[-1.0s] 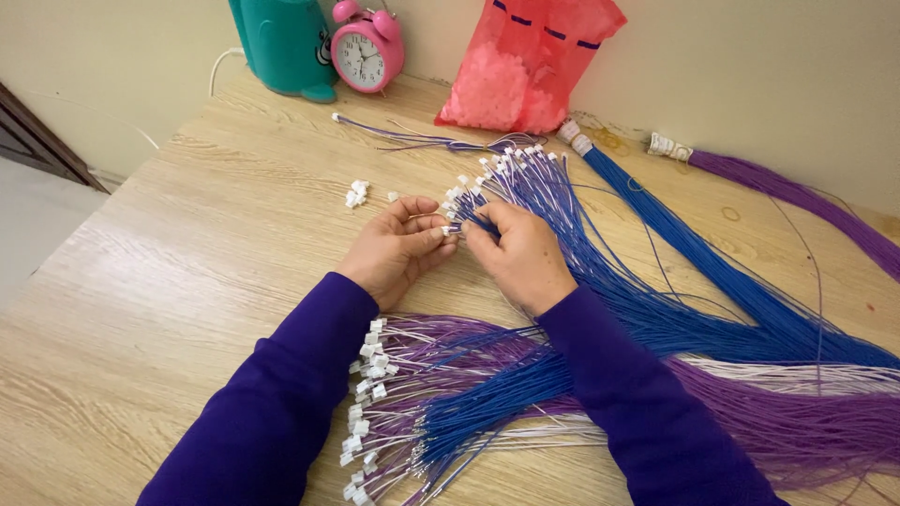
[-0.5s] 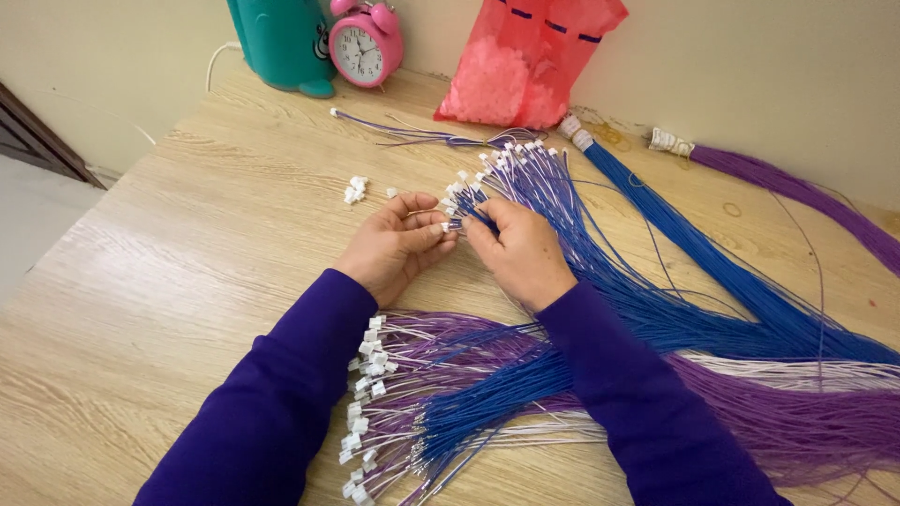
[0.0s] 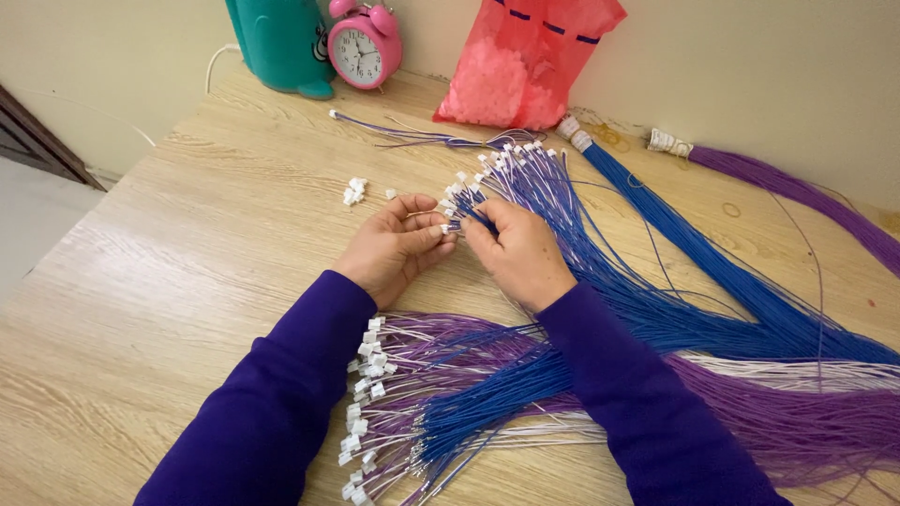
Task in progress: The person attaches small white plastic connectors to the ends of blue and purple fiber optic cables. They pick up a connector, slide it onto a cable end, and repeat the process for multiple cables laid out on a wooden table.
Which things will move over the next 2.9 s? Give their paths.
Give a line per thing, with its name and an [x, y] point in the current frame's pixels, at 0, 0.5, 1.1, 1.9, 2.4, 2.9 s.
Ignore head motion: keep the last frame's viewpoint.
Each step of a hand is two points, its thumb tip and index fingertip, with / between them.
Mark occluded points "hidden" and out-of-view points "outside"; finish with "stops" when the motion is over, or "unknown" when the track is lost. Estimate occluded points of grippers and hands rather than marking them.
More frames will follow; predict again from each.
small bunch of blue cables: [485, 222] [483, 223] [480, 224] [457, 225] [449, 241] [447, 247]
left hand: [441, 232]/[433, 204] [443, 233]/[434, 204] [448, 231]/[438, 202] [438, 210]/[432, 184] [423, 208]/[433, 183] [390, 241]/[397, 236]
right hand: [467, 222]/[471, 227] [464, 221]/[471, 227] [464, 225]/[470, 228] [466, 227]/[463, 235] [466, 247]/[453, 248] [454, 258]/[461, 273]

